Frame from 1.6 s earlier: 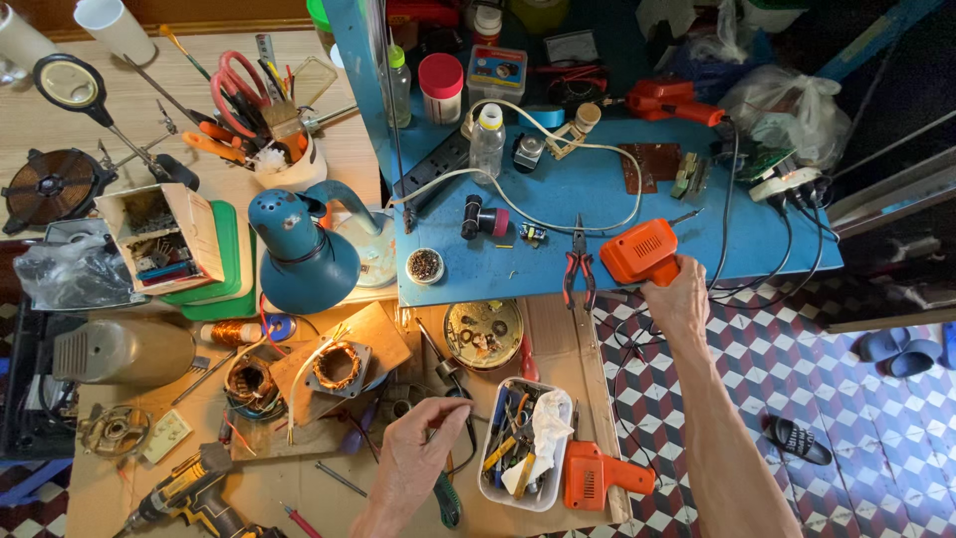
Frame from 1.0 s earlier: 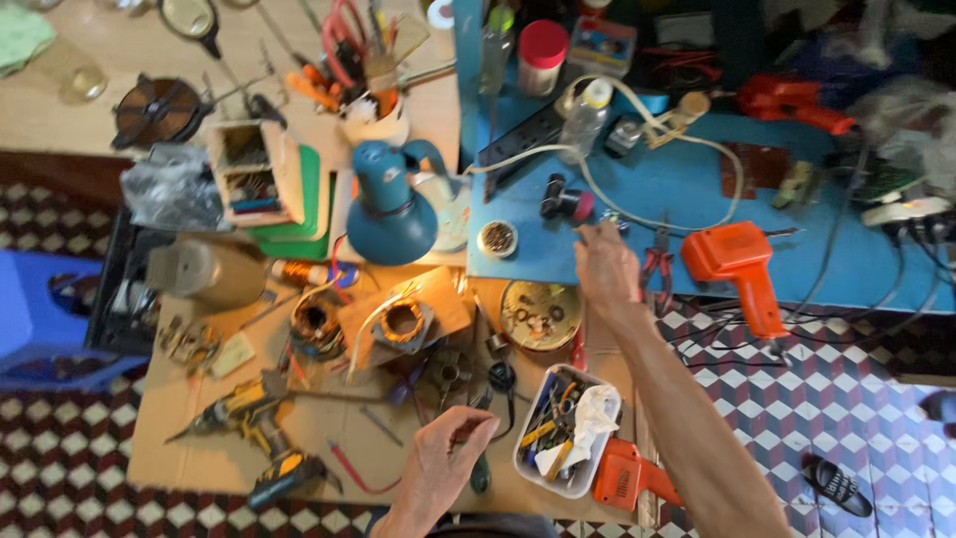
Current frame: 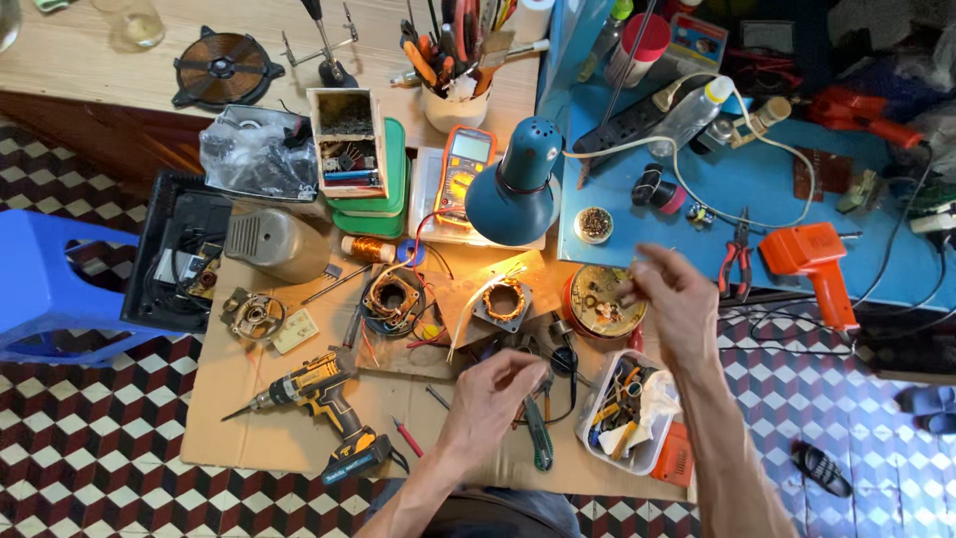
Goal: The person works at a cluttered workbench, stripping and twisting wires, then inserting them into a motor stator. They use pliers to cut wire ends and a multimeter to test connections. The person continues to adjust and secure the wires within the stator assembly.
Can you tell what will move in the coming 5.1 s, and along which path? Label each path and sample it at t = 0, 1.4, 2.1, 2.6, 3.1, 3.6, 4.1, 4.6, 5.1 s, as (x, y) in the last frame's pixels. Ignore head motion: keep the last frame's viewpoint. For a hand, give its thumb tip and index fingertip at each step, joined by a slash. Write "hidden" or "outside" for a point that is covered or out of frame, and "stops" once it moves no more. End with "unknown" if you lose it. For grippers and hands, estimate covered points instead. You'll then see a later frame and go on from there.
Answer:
small yellow wire sleeve: (624, 273) (577, 290) (570, 302) (562, 318) (539, 322) (470, 321) (478, 355) (580, 372) (577, 309)
left hand: (538, 370)/(543, 365) (560, 293)/(566, 294) (553, 303)/(563, 309) (551, 316)/(551, 319) (536, 333)/(538, 325) (462, 334)/(469, 332) (473, 361)/(479, 358) (567, 358)/(572, 360) (562, 305)/(563, 306)
right hand: (641, 270)/(643, 250) (592, 299)/(582, 292) (587, 306)/(577, 304) (580, 352)/(568, 349) (538, 440)/(554, 427) (509, 417)/(516, 409) (481, 419)/(481, 410) (575, 385)/(582, 367) (580, 321)/(581, 311)

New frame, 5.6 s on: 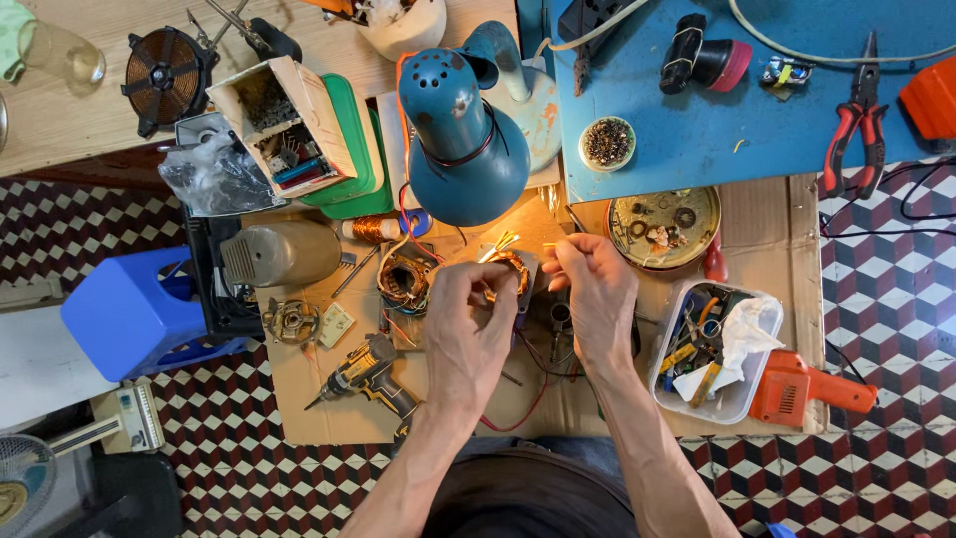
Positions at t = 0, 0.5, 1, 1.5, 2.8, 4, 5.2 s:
small yellow wire sleeve: (550, 245) (532, 234) (527, 235) (525, 233) (518, 234) (509, 236) (503, 243)
left hand: (513, 289)/(498, 280) (497, 280)/(453, 242) (514, 235)/(498, 221) (496, 234)/(488, 224) (491, 237)/(486, 228) stops
right hand: (567, 244)/(560, 243) (549, 232)/(542, 233) (546, 233)/(538, 231) (541, 230)/(534, 227) (535, 233)/(530, 232) (522, 233)/(520, 232) (513, 239)/(515, 239)

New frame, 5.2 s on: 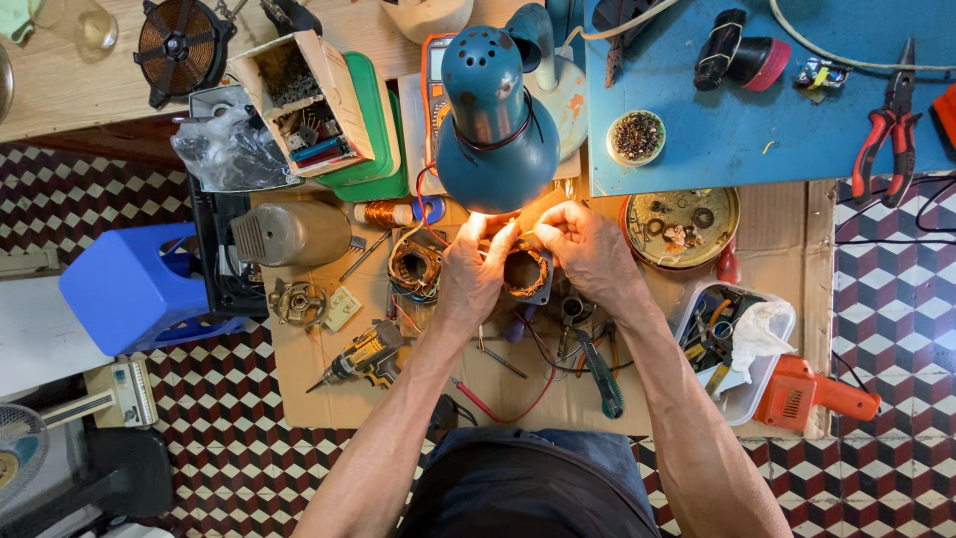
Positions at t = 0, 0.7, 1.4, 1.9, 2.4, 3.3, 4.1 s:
left hand: (513, 229)/(511, 215) (516, 245)/(502, 234) (515, 235)/(508, 226) stops

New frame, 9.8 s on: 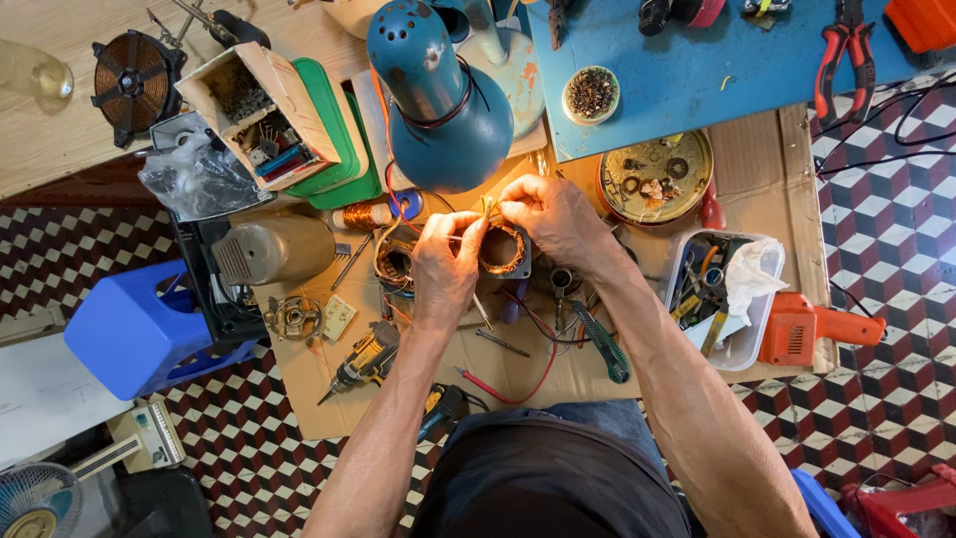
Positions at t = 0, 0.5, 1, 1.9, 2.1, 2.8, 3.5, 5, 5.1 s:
small yellow wire sleeve: (493, 209) (490, 210) (491, 210) (491, 211) (496, 206) (498, 209) (512, 206) (630, 355) (640, 342)
left hand: (480, 222)/(476, 218) (478, 222)/(475, 218) (480, 222)/(477, 217) (480, 222)/(477, 217) (480, 221)/(477, 217) (481, 223)/(477, 219) (483, 222)/(480, 217) (605, 365)/(620, 336) (623, 364)/(631, 334)
right hand: (504, 208)/(502, 206) (501, 207)/(502, 202) (500, 207)/(504, 204) (500, 210)/(501, 205) (509, 199)/(505, 200) (513, 204)/(511, 204) (525, 194)/(523, 197) (658, 366)/(634, 341) (659, 360)/(643, 337)

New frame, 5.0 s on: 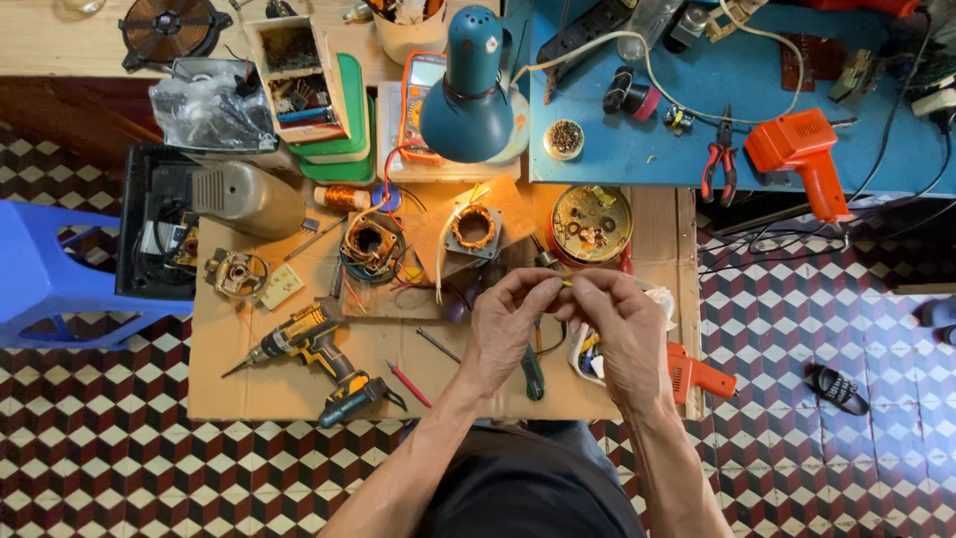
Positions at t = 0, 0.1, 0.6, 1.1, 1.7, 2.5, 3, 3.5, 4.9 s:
red and black long-nose pliers: (720, 155) (720, 155) (720, 155) (720, 155) (720, 155) (720, 155) (720, 155) (720, 155) (546, 232)
small yellow wire sleeve: (566, 281) (573, 276) (432, 340) (433, 393) (474, 393) hidden hidden hidden (518, 221)
left hand: (549, 284)/(559, 277) (561, 286)/(566, 277) (441, 348)/(433, 338) (437, 398)/(442, 401) (478, 394)/(479, 393) (513, 384)/(508, 380) (538, 359)/(535, 349) (580, 303)/(577, 296) (519, 228)/(520, 226)
right hand: (585, 279)/(570, 273) (585, 284)/(574, 277) (635, 328)/(633, 321) (615, 330)/(613, 315) (620, 335)/(620, 320) (581, 363)/(577, 347) (566, 355)/(563, 334) (696, 178)/(720, 171) (558, 253)/(568, 249)

